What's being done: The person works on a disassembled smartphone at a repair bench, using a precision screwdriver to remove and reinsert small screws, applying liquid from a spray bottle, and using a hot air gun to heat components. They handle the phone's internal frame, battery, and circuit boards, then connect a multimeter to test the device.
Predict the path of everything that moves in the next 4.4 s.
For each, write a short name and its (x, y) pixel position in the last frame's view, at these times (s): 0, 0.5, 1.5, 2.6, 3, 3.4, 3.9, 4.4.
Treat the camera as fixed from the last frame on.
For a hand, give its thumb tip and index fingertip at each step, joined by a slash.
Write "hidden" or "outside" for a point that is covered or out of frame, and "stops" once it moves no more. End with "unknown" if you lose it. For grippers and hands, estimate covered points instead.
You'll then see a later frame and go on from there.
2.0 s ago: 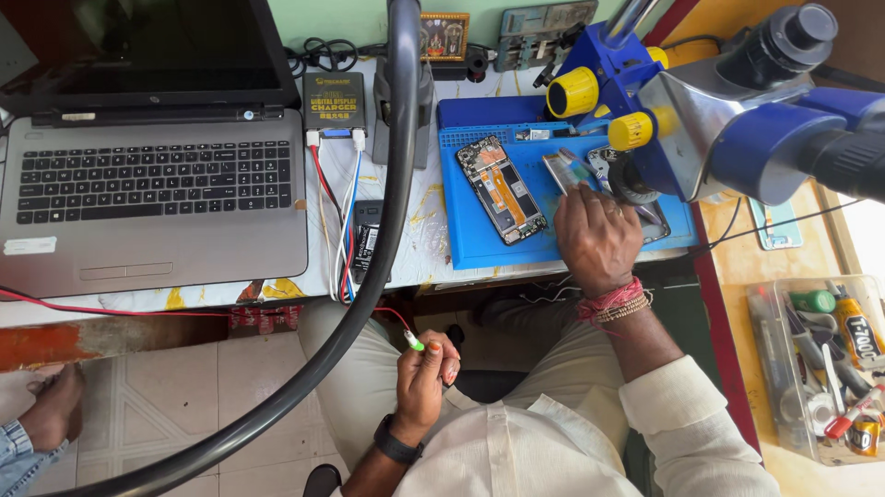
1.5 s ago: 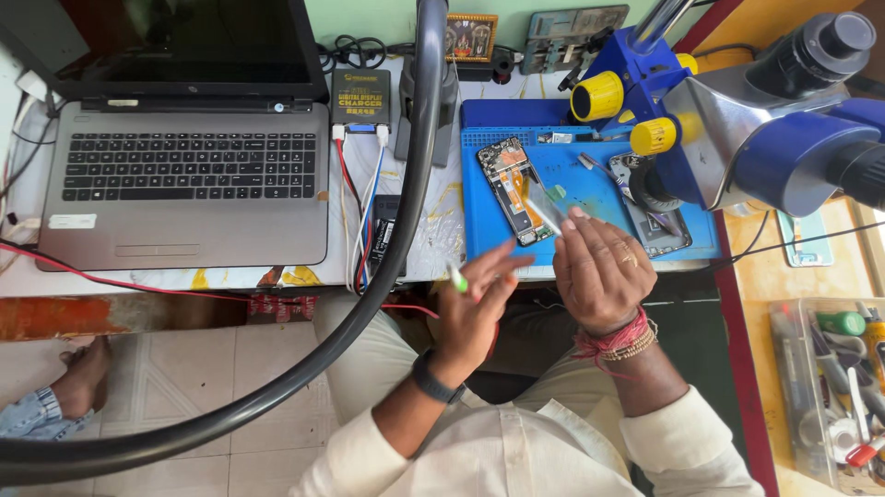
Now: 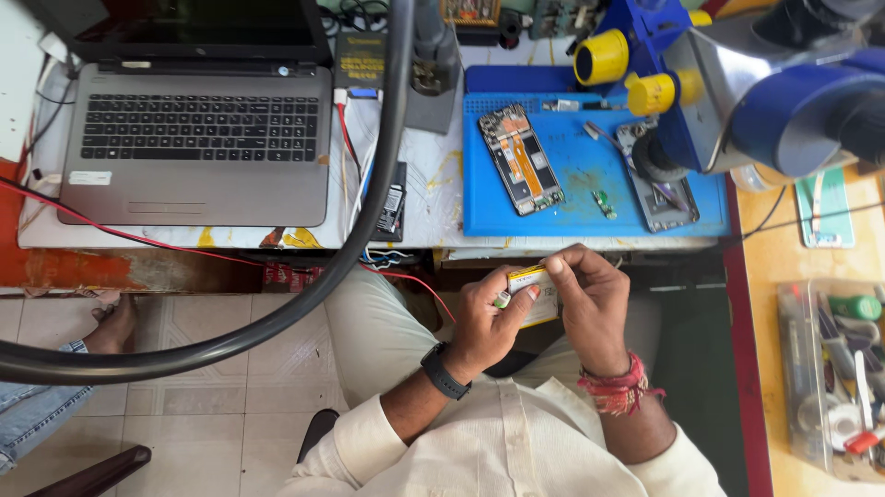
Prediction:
white phone battery with yellow edges: (534, 295) (497, 231) (530, 171) (525, 180) stops
red charging cable with green and white plug: (502, 300) (457, 245) (503, 102) (489, 121) (489, 124) (492, 126) (492, 129) (488, 135)
left hand: (533, 285)/(534, 276) (505, 243)/(504, 236) (488, 123)/(492, 106) (514, 154)/(490, 118) (516, 162)/(491, 121) (518, 164)/(485, 129) (516, 168)/(482, 125) (510, 170)/(483, 131)
right hand: (548, 259)/(543, 264) (497, 281)/(528, 223) (519, 190)/(556, 153) (532, 189)/(541, 171) (543, 156)/(537, 145) (537, 158)/(524, 144) (535, 168)/(520, 148) (536, 174)/(519, 147)

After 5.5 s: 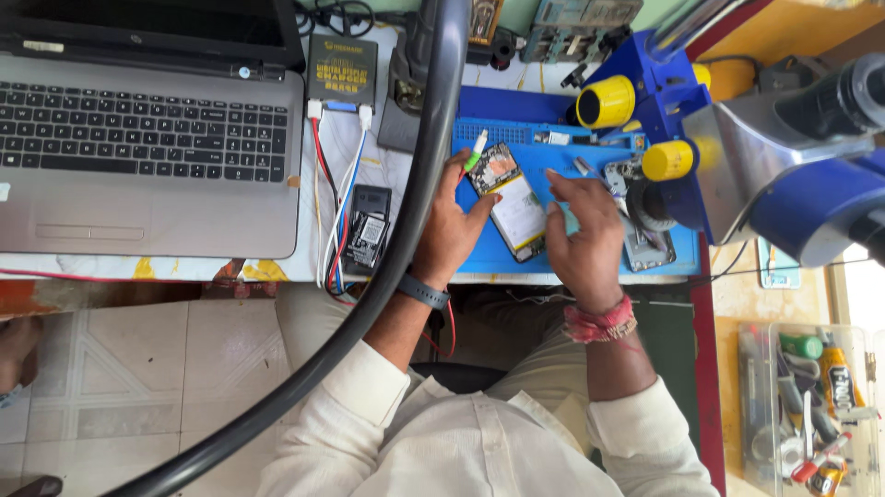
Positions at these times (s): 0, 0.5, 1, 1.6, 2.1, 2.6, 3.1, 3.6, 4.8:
white phone battery with yellow edges: (517, 213) (517, 213) (517, 213) (517, 213) (502, 263) (484, 266) (457, 247) (458, 242) (469, 254)
opened smartphone with exposed circuit board: (510, 202) (510, 202) (510, 202) (509, 198) (490, 254) (474, 259) (447, 239) (448, 237) (463, 247)
red charging cable with green and white plug: (473, 156) (555, 325) (560, 275) (559, 276) (558, 277) (608, 315) (533, 314) (525, 315) (517, 317)
left hand: (494, 193)/(465, 152) (543, 338)/(540, 334) (482, 292)/(479, 291) (478, 271)/(483, 257) (491, 301)/(526, 213) (476, 294)/(507, 212) (429, 259)/(473, 212) (436, 251)/(473, 210) (479, 277)/(484, 223)
right hand: (556, 207)/(550, 176) (557, 329)/(550, 305) (524, 269)/(560, 244) (504, 236)/(557, 187) (506, 299)/(539, 228) (570, 307)/(601, 259) (520, 325)/(538, 296) (512, 312)/(522, 299) (499, 317)/(516, 303)

